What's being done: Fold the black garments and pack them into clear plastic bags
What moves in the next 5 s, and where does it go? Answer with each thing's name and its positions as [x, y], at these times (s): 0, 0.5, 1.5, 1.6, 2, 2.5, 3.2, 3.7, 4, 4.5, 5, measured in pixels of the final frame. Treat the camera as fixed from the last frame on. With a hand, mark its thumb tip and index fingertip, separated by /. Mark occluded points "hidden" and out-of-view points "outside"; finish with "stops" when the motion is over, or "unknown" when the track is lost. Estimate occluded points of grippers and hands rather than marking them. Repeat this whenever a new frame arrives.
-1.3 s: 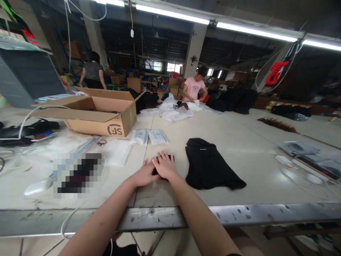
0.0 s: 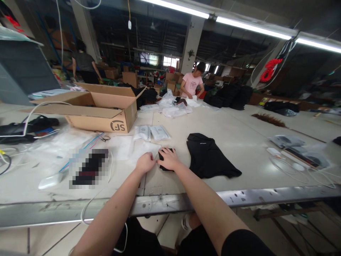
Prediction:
black garment: [166, 159] [167, 160] [165, 162] [166, 161] [167, 164] [165, 168] [166, 159] [167, 158] [165, 154] stops
clear plastic bag: [143, 150] [145, 150] [146, 152] [148, 151] [156, 148] [156, 146] [163, 144] [166, 143] [161, 140] [166, 142] [168, 143]
left hand: [154, 161]/[153, 161] [157, 156]/[152, 156] [158, 160]/[159, 158] unknown
right hand: [157, 161]/[159, 150] [160, 153]/[160, 148] [165, 157]/[163, 152] [165, 156]/[163, 152] [164, 158]/[160, 152] [160, 157]/[157, 154] [167, 148]/[166, 148] [169, 146]/[169, 146] [167, 148]/[164, 147] [166, 149]/[167, 146] [168, 147]/[169, 145]

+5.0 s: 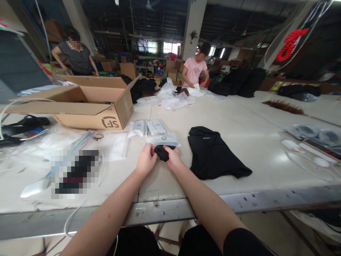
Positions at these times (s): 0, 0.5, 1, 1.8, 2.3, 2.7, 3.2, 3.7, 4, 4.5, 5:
black garment: [163, 151] [163, 152] [165, 151] [165, 146] [163, 143] [165, 143] [165, 144] [158, 144] [161, 148] hidden hidden
clear plastic bag: [163, 142] [160, 142] [165, 143] [164, 141] [163, 141] [165, 141] [165, 141] [159, 141] [161, 146] [161, 148] [160, 151]
left hand: [153, 154]/[154, 152] [155, 156]/[158, 149] [160, 157]/[167, 154] [162, 155]/[161, 145] [152, 152]/[155, 147] [159, 155]/[161, 157] [159, 157]/[162, 143] [149, 153]/[154, 140] [150, 155]/[161, 145] [160, 159]/[160, 145] [154, 153]/[157, 147]
right hand: [164, 146]/[166, 142] [163, 146]/[162, 144] [166, 145]/[167, 142] [167, 141]/[164, 140] [162, 151]/[162, 142] [165, 147]/[167, 142] [165, 152]/[163, 141] [159, 153]/[159, 147] [164, 156]/[165, 140] [165, 156]/[163, 143] [163, 151]/[164, 141]

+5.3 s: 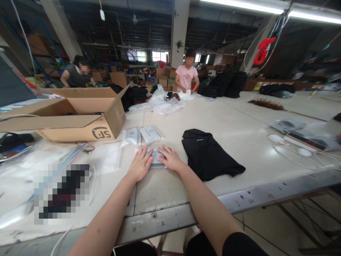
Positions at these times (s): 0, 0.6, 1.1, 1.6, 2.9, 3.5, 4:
clear plastic bag: [155, 158] [156, 155] [148, 153] [144, 153] hidden [164, 145] [165, 133]
left hand: [152, 160]/[153, 151] [152, 158]/[151, 149] [153, 160]/[150, 155] [155, 160]/[155, 160] [155, 160]/[157, 161] [145, 154]/[147, 159] [144, 154]/[146, 158]
right hand: [158, 159]/[157, 150] [164, 153]/[164, 152] [160, 159]/[156, 159] [157, 159]/[156, 161] unknown

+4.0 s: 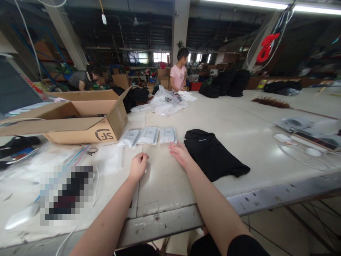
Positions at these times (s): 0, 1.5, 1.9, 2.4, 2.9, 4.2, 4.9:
black garment: [213, 156] [160, 174] [154, 171] [159, 179] [158, 180] [158, 169] [166, 163]
left hand: [146, 154]/[148, 159] [137, 173]/[146, 164] [163, 209]/[157, 186] [131, 191]/[130, 186] [130, 176]/[126, 173] [148, 164]/[148, 159] [163, 172]/[162, 163]
right hand: [172, 146]/[174, 142] [194, 153]/[197, 147] [188, 163]/[181, 161] [194, 180]/[193, 179] [189, 167]/[196, 169] [167, 159]/[168, 155] [173, 166]/[179, 157]

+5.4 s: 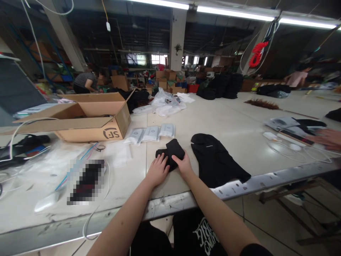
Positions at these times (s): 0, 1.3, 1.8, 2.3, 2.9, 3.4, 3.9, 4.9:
black garment: [170, 154] [161, 157] [163, 157] [167, 158] [175, 158] [170, 156] [174, 164] [170, 162]
clear plastic bag: [121, 154] [121, 154] [121, 154] [122, 156] [129, 160] [138, 160] [156, 151] [162, 146]
left hand: [169, 166]/[168, 157] [155, 158]/[155, 151] [160, 157]/[160, 150] [134, 156]/[133, 151] [139, 163]/[137, 164] [149, 162]/[149, 164] [159, 159]/[159, 161] [158, 162]/[161, 159]
right hand: [174, 155]/[177, 147] [155, 172]/[154, 158] [159, 154]/[157, 153] [161, 160]/[161, 151] [170, 157]/[172, 151] [170, 154]/[168, 149] [168, 159]/[166, 158] [168, 152]/[168, 152]

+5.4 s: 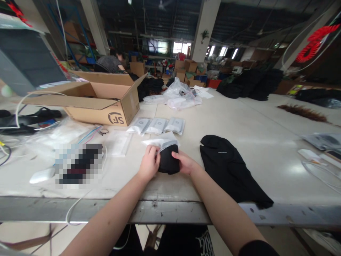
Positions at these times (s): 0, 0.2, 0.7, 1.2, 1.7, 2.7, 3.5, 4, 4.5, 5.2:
black garment: [169, 159] [171, 156] [177, 155] [173, 152] [170, 151] [174, 153] [171, 150] [170, 151] hidden hidden
clear plastic bag: [161, 142] [165, 143] [173, 144] [171, 145] [169, 145] [174, 147] [169, 145] [167, 148] [164, 147] [160, 151]
left hand: [158, 154]/[161, 153] [157, 155]/[160, 153] [168, 161]/[172, 159] [165, 160]/[169, 159] [162, 159]/[166, 155] [170, 164]/[171, 146] [163, 157]/[167, 144] [165, 157]/[170, 149] [167, 157]/[168, 146] [173, 171]/[174, 152]
right hand: [170, 153]/[166, 150] [170, 151]/[169, 147] [179, 145]/[174, 145] [172, 149]/[174, 145] [169, 149]/[170, 145] [174, 151]/[172, 145] [165, 150]/[165, 144] [172, 148]/[168, 150] unknown

